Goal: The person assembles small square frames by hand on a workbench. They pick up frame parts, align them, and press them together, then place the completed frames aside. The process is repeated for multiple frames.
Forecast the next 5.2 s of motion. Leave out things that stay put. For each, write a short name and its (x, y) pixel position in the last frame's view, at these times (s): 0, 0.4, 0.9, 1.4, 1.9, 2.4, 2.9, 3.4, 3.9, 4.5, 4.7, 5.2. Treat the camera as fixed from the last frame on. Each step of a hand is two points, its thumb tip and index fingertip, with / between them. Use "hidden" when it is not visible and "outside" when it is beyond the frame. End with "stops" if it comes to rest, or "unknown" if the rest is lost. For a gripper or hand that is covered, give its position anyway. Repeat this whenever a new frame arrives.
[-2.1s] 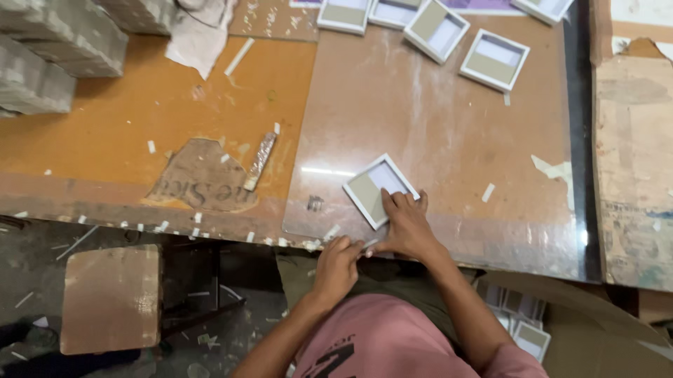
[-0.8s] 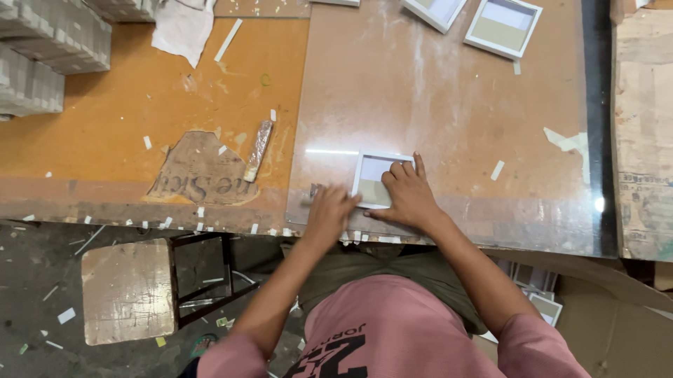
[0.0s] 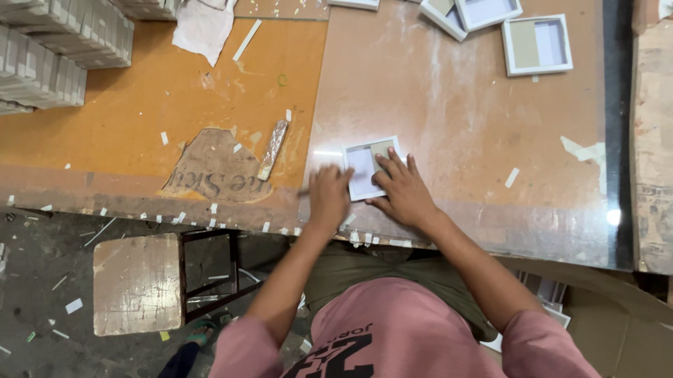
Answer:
small white square frame: (374, 168) (377, 185) (381, 192) (381, 190) (371, 198) (361, 201) (360, 197) (362, 193) (367, 207) (366, 228) (364, 201) (367, 208)
flat stick-shaped smoothing tool: (324, 188) (320, 195) (328, 208) (326, 197) (326, 187) (310, 183) (336, 229) (315, 186) (320, 197) (337, 200) (346, 231) (304, 165)
left hand: (343, 184)/(354, 169) (330, 210)/(341, 190) (342, 215)/(355, 201) (345, 200)/(354, 188) (342, 174)/(343, 152) (330, 178)/(330, 166) (352, 217)/(353, 201) (333, 172)/(332, 165) (340, 183)/(347, 171) (353, 184)/(345, 165) (370, 223)/(369, 211) (315, 151)/(315, 137)
right hand: (369, 202)/(377, 180) (380, 225)/(395, 207) (391, 227)/(407, 219) (388, 225)/(391, 216) (394, 207)/(380, 208) (380, 215)/(373, 216) (362, 227)/(357, 219) (376, 225)/(369, 207) (394, 222)/(370, 205) (358, 246)/(349, 216) (364, 231)/(362, 206) (375, 226)/(368, 201)

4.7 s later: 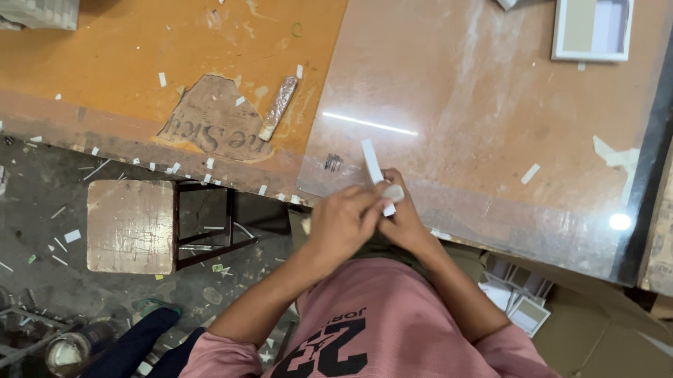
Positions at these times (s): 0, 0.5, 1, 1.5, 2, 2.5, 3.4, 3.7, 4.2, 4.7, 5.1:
small white square frame: (376, 176) (378, 185) (378, 171) (366, 170) (365, 166) (368, 156) hidden hidden hidden hidden hidden
small white square frame: (593, 27) (593, 27) (593, 27) (593, 27) (593, 27) (593, 27) (593, 27) (587, 42) (455, 161) (445, 176) (427, 182)
flat stick-shaped smoothing tool: (355, 208) (317, 130) (359, 139) (328, 176) (336, 198) (379, 165) (307, 178) (287, 196) (382, 143) (366, 221) (379, 145)
left hand: (383, 202)/(382, 189) (331, 115)/(333, 99) (384, 139)/(390, 129) (348, 172)/(353, 167) (351, 191)/(352, 182) (396, 179)/(399, 168) (321, 184)/(323, 169) (299, 201)/(297, 187) (397, 148)/(408, 136) (377, 224)/(397, 208) (399, 149)/(408, 140)
right hand: (372, 208)/(374, 182) (385, 205)/(381, 177) (379, 207)/(410, 135) (382, 207)/(398, 140) (382, 201)/(402, 136) (380, 185)/(407, 129) (576, 173)/(620, 148) (542, 42)/(588, 29) (425, 200)/(435, 157) (415, 204)/(417, 181) (413, 216)/(411, 204)

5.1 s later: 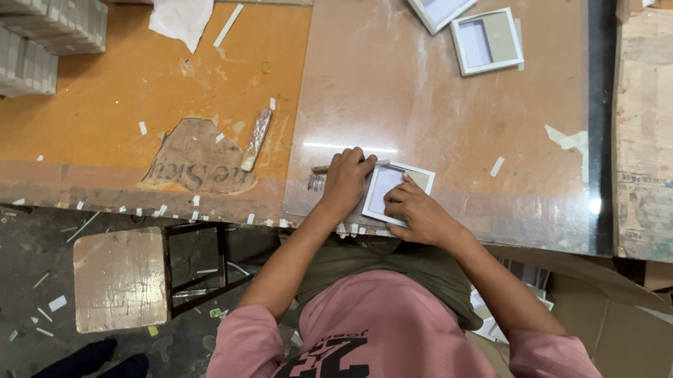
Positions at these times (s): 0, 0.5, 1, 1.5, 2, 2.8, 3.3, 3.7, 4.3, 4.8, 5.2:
small white square frame: (399, 193) (400, 199) (404, 198) (412, 200) (413, 199) (393, 206) (393, 198) (392, 189) (389, 190) (375, 181) (395, 171)
flat stick-shaped smoothing tool: (350, 167) (332, 250) (335, 186) (380, 158) (365, 185) (340, 184) (341, 270) (332, 178) (349, 184) (312, 148) (357, 199)
left hand: (369, 168)/(376, 158) (342, 253)/(353, 240) (350, 187)/(358, 175) (395, 162)/(407, 156) (377, 197)/(392, 184) (351, 194)/(362, 178) (348, 266)/(358, 260) (342, 173)/(345, 146) (368, 181)/(374, 152) (337, 145)/(336, 127) (385, 194)/(383, 174)
right hand: (393, 228)/(389, 217) (377, 236)/(380, 205) (386, 234)/(399, 227) (404, 243)/(414, 236) (398, 234)/(410, 234) (405, 245)/(410, 205) (396, 234)/(403, 223) (418, 190)/(403, 206) (424, 184)/(400, 208) (399, 194)/(398, 204) (410, 204)/(392, 186)

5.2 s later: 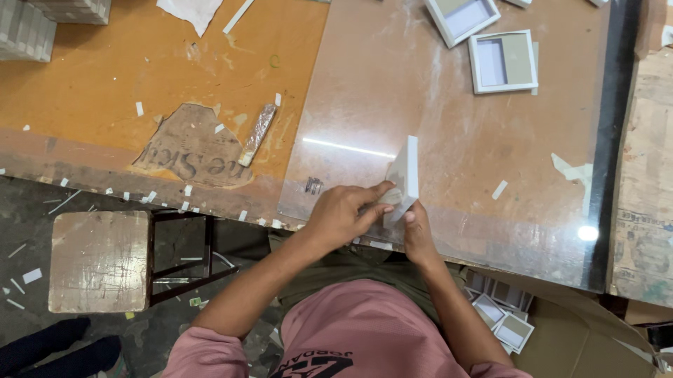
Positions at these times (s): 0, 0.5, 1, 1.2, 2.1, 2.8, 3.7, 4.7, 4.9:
small white square frame: (402, 181) (391, 198) (391, 199) (387, 200) (381, 198) (366, 204) (378, 210) (385, 185) (382, 186)
flat stick-shaped smoothing tool: (360, 207) (373, 212) (349, 179) (335, 153) (336, 168) (316, 152) (327, 209) (314, 158) (323, 174)
left hand: (390, 206)/(390, 184) (403, 209)/(403, 186) (373, 181)/(389, 162) (359, 147)/(364, 136) (357, 162)/(361, 146) (336, 146)/(332, 135) (354, 210)/(356, 180) (325, 166)/(321, 136) (338, 174)/(340, 158)
right hand: (413, 217)/(395, 194) (389, 240)/(394, 205) (414, 227)/(395, 194) (390, 238)/(395, 196) (382, 238)/(378, 205) (383, 241)/(375, 215) (393, 242)/(393, 230) (384, 229)/(382, 212) (378, 228)/(376, 210)

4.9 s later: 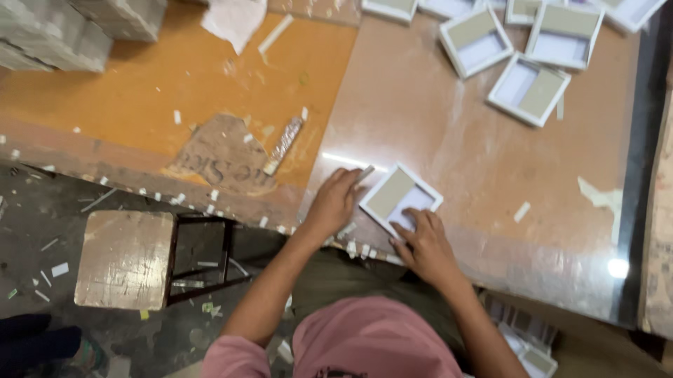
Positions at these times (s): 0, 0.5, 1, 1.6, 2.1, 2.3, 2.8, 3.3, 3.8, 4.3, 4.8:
small white square frame: (401, 201) (403, 204) (409, 206) (411, 197) (409, 189) (406, 190) (404, 194) (397, 206) (402, 203) (402, 207) (400, 195)
flat stick-shaped smoothing tool: (344, 186) (373, 164) (377, 167) (369, 184) (372, 202) (371, 237) (378, 183) (382, 171) (352, 233) (403, 177) (394, 209)
left hand: (358, 187)/(361, 170) (390, 175)/(400, 167) (396, 177)/(409, 168) (376, 187)/(387, 168) (389, 209)/(397, 193) (380, 251)/(396, 232) (388, 187)/(405, 172) (394, 182)/(409, 175) (372, 241)/(385, 232) (415, 182)/(415, 176) (412, 222)/(419, 217)
right hand: (395, 241)/(394, 224) (392, 240)/(391, 227) (396, 240)/(395, 226) (443, 205)/(461, 192) (404, 228)/(426, 197) (404, 226)/(426, 197) (384, 219)/(429, 198) (404, 241)/(426, 181) (405, 240)/(424, 194) (402, 239)/(455, 185) (398, 234)/(435, 186)

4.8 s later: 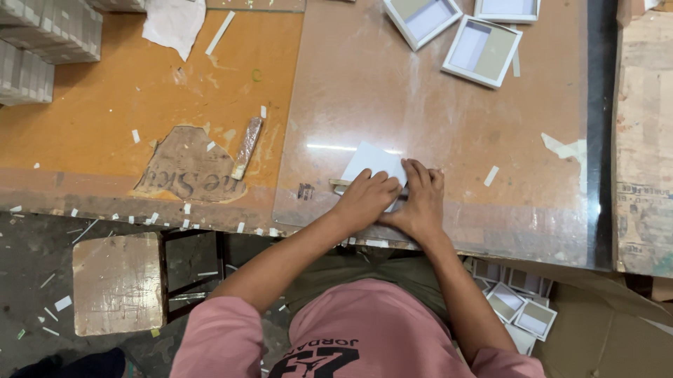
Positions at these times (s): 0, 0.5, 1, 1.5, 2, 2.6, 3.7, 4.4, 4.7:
small white square frame: (372, 175) (444, 223) hidden hidden hidden hidden hidden hidden hidden
small white square frame: (482, 50) (482, 50) (484, 55) (374, 155) (379, 163) (383, 163) (385, 176) (381, 174) (359, 200)
flat stick-shaped smoothing tool: (368, 190) (306, 217) (306, 211) (316, 199) (342, 140) (327, 172) (325, 206) (343, 164) (332, 184)
left hand: (387, 200)/(393, 194) (314, 227)/(329, 212) (322, 210)/(323, 201) (329, 201)/(332, 188) (360, 146)/(365, 139) (336, 168)/(340, 162) (329, 205)/(338, 186) (363, 162)/(368, 150) (354, 177)/(348, 158)
right hand: (377, 214)/(405, 161) (454, 267)/(477, 210) (457, 102)/(473, 73) (381, 218)/(398, 193) (377, 201)/(397, 195) (360, 202)/(371, 183) (376, 213)/(376, 184) (390, 215)/(384, 188) (387, 192)/(372, 195)

